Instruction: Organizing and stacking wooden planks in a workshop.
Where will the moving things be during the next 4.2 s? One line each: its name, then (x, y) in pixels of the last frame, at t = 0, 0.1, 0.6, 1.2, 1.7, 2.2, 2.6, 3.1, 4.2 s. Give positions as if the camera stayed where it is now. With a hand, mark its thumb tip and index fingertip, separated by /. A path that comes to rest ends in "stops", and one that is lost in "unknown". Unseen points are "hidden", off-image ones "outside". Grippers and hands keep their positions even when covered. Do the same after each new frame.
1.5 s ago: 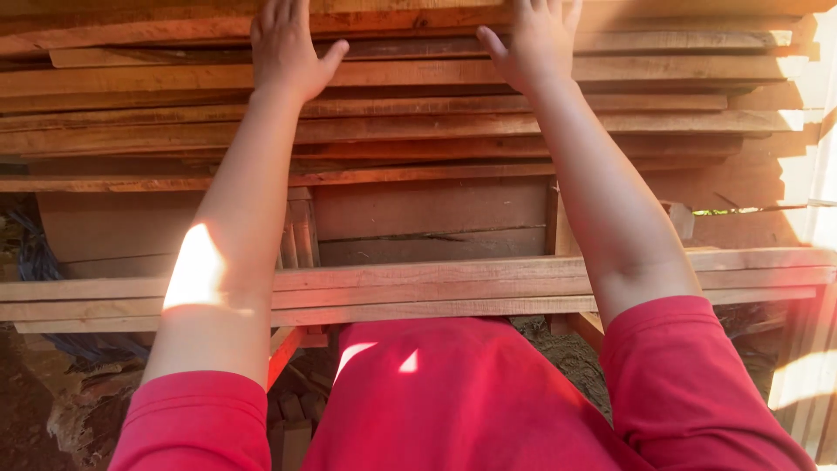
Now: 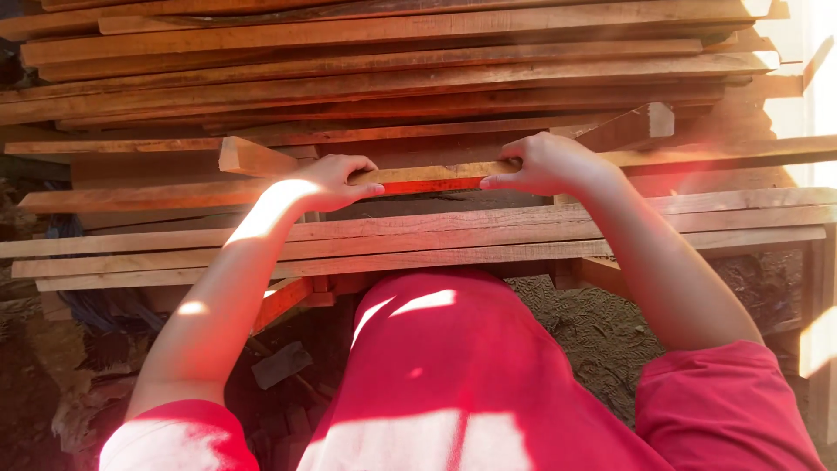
orange-brown wooden plank: (438, 177) (440, 172) (435, 184) (436, 202) (428, 212) (433, 265) (426, 272) stops
left hand: (378, 191)/(377, 179) (382, 191)/(382, 173) (399, 196)/(397, 176) (407, 203)/(397, 200) (403, 226)/(395, 205) (404, 281)/(404, 255) (403, 292)/(403, 268) (402, 285)/(402, 261) (396, 234)/(388, 231)
right hand: (486, 186)/(506, 172) (484, 187)/(498, 169) (465, 191)/(470, 171) (453, 199)/(465, 196) (448, 223)/(456, 199) (452, 277)/(456, 251) (455, 284)/(456, 260) (455, 281)/(455, 258) (448, 230)/(460, 232)

